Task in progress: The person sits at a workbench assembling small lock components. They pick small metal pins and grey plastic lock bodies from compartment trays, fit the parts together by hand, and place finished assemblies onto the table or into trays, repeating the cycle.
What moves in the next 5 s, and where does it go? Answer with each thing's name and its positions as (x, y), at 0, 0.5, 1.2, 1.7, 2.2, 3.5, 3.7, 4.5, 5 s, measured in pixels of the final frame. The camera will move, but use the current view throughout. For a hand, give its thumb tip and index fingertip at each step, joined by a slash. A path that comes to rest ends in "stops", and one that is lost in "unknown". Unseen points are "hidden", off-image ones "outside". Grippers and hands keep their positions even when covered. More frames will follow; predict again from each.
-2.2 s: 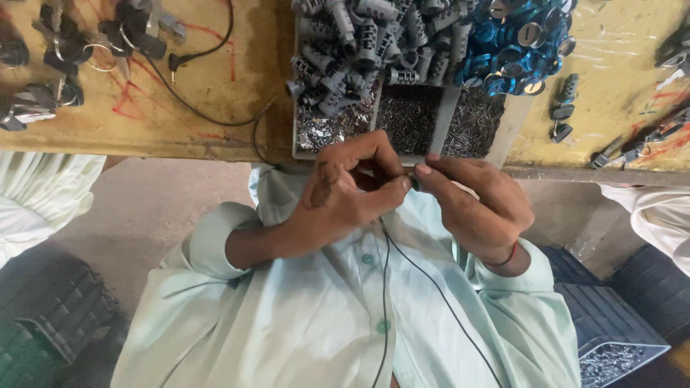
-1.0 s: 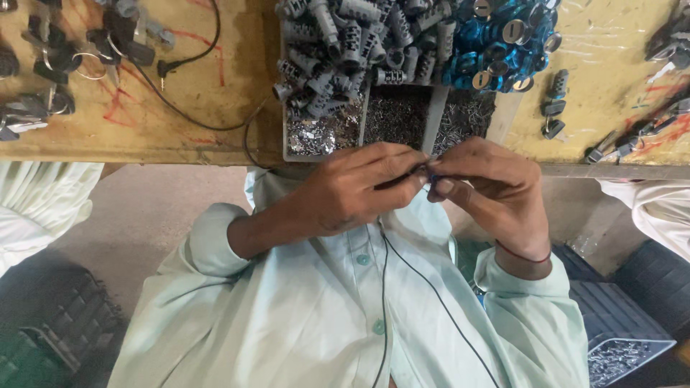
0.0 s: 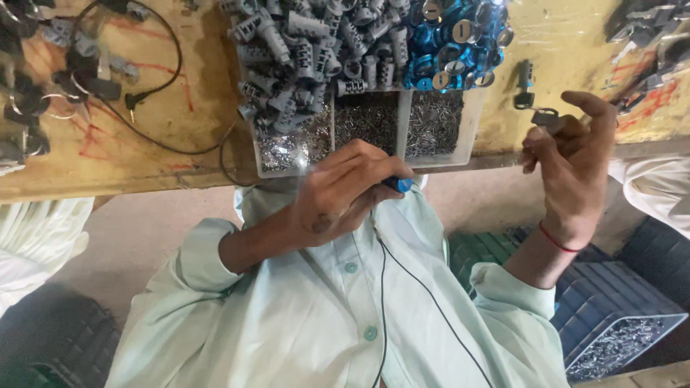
black-headed key pair on a ring with a lock cylinder: (533, 105) (402, 162) hidden hidden hidden hidden hidden hidden hidden
blue metal lock cap: (403, 185) (392, 172) hidden hidden hidden hidden hidden hidden hidden
left hand: (399, 194)/(404, 168) (376, 184)/(383, 159) (310, 158)/(309, 141) (294, 175)/(297, 161) (304, 156)/(300, 150) (364, 164)/(362, 150) (369, 176)/(379, 159) (364, 168)/(366, 157) (385, 178)/(387, 165)
right hand: (535, 121)/(560, 109) (413, 175)/(436, 165) (388, 146)/(390, 130) (376, 147)/(372, 130) (392, 138)/(389, 126) (394, 161)/(383, 162) (394, 163)/(382, 163) (430, 136)/(440, 126) (396, 186)/(402, 176)

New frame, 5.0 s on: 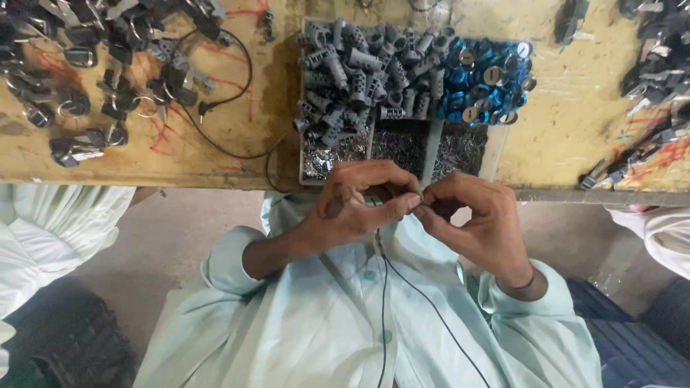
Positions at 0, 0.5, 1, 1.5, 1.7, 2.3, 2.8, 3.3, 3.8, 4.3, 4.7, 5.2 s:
grey slotted lock body: (391, 112) (391, 112) (391, 112) (391, 112) (391, 112) (399, 115) (416, 191) (416, 180) (416, 186) (416, 192) (411, 214) (417, 183)
blue metal lock cap: hidden hidden hidden hidden hidden hidden hidden hidden (480, 137) (425, 195) (421, 217) (431, 180)
left hand: (415, 203)/(417, 192) (405, 208)/(408, 196) (406, 216)/(408, 209) (406, 214)/(410, 206) (406, 214)/(407, 203) (397, 215)/(402, 210) (405, 199)/(400, 195) (407, 205)/(404, 179) (412, 214)/(419, 206) (415, 209)/(409, 205) (416, 222)/(420, 199) (422, 195)/(431, 168)
right hand: (422, 212)/(428, 204) (418, 218)/(427, 208) (421, 226)/(426, 216) (423, 224)/(426, 215) (421, 216)/(429, 207) (409, 132)/(414, 112) (421, 188)/(422, 177) (417, 182)/(415, 169) (483, 142)/(489, 136) (439, 200)/(445, 189) (507, 150)/(495, 151) (578, 106)/(569, 119)

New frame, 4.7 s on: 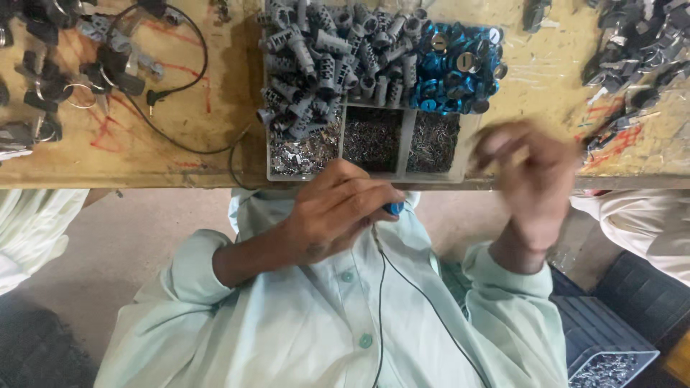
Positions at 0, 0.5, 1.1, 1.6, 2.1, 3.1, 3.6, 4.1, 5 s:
black-headed key pair on a ring: hidden hidden (437, 195) (569, 119) (497, 133) stops
grey slotted lock body: (385, 206) (390, 174) (394, 195) (441, 154) (501, 101) stops
blue metal lock cap: (396, 208) (404, 170) (410, 197) hidden hidden hidden hidden hidden hidden
left hand: (391, 213)/(393, 190) (396, 186)/(404, 158) (410, 211)/(414, 190) (372, 183)/(368, 152) (307, 177)/(312, 151) (318, 165)/(324, 148) (369, 176)/(374, 162) (375, 187)/(382, 169) (382, 191)/(384, 181)
right hand: (477, 138)/(466, 139) (542, 93)/(534, 107) (447, 189)/(432, 159) (478, 143)/(490, 100) (381, 154)/(385, 143) (393, 149)/(396, 150) (390, 168)/(389, 164) (394, 172)/(392, 168) (433, 160)/(445, 153)

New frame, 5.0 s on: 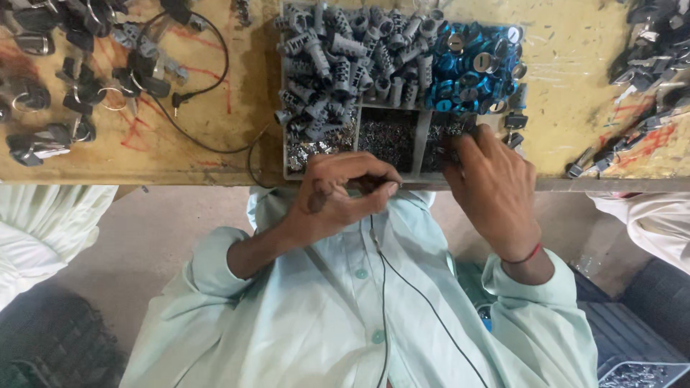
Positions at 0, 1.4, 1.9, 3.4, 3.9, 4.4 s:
left hand: (392, 189)/(394, 180) (403, 181)/(412, 172) (404, 186)/(406, 176) (391, 200)/(397, 189) (391, 194)/(391, 181) (389, 191)/(390, 177)
right hand: (445, 160)/(457, 152) (428, 183)/(428, 180) (418, 181)/(433, 173) (405, 197)/(414, 194) (420, 194)/(426, 185) (402, 190)/(411, 180)

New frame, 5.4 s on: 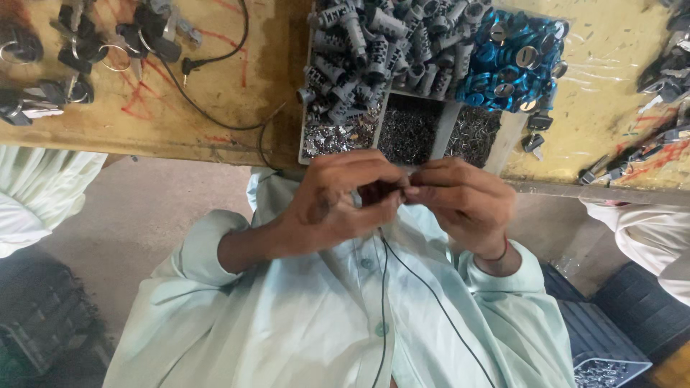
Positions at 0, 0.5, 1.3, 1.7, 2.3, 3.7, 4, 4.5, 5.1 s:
black-headed key pair on a ring: (537, 133) (537, 133) (537, 133) (537, 133) (537, 133) (537, 133) (537, 133) (558, 141) (455, 180)
grey slotted lock body: (548, 97) (548, 97) (548, 97) (548, 97) (548, 97) (548, 97) (548, 97) (550, 110) (446, 153)
grey slotted lock body: hidden hidden (423, 177) (423, 179) (419, 157) (425, 182) (423, 186) (420, 192) (427, 189)
blue metal lock cap: hidden hidden hidden hidden hidden hidden hidden (549, 118) (447, 156)
left hand: (398, 197)/(402, 180) (405, 185)/(407, 178) (408, 189)/(405, 182) (409, 193)/(402, 184) (413, 187)/(406, 166) (408, 200)/(408, 197) (423, 192)/(435, 173) (426, 200)/(439, 176) (406, 197)/(426, 175)
right hand: (410, 196)/(416, 187) (431, 126)/(438, 113) (422, 185)/(443, 160) (429, 176)/(424, 159) (422, 171)/(418, 149) (447, 184)/(456, 179) (425, 180)/(435, 161) (542, 152)/(567, 142) (441, 183)/(474, 182)

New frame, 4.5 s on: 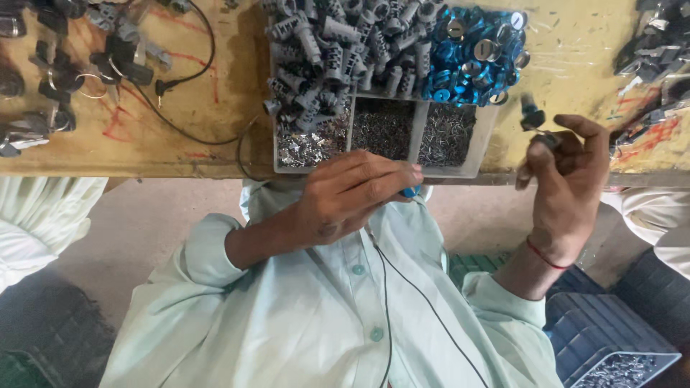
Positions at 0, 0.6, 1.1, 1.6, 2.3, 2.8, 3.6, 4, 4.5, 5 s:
black-headed key pair on a ring: (540, 131) (432, 178) (421, 185) (412, 178) hidden hidden hidden hidden hidden hidden
grey slotted lock body: (527, 101) (420, 152) (395, 159) (404, 144) hidden hidden hidden hidden hidden hidden
blue metal lock cap: (529, 109) (426, 155) (404, 158) (407, 150) hidden hidden hidden hidden hidden hidden
left hand: (407, 201)/(414, 176) (389, 198)/(403, 175) (402, 208)/(410, 183) (399, 201)/(399, 174) (343, 180)/(338, 167) (323, 157)/(318, 149) (380, 159)/(390, 141) (387, 171)/(393, 151) (372, 168)/(373, 158) (379, 174)/(378, 164)
right hand: (526, 144)/(551, 132) (424, 183)/(454, 179) (389, 203)/(413, 185) (427, 192)/(445, 181) (418, 164)/(426, 142) (388, 154)/(392, 142) (416, 152)/(411, 154) (409, 160)/(406, 158) (443, 152)/(453, 144) (444, 151)/(447, 145)

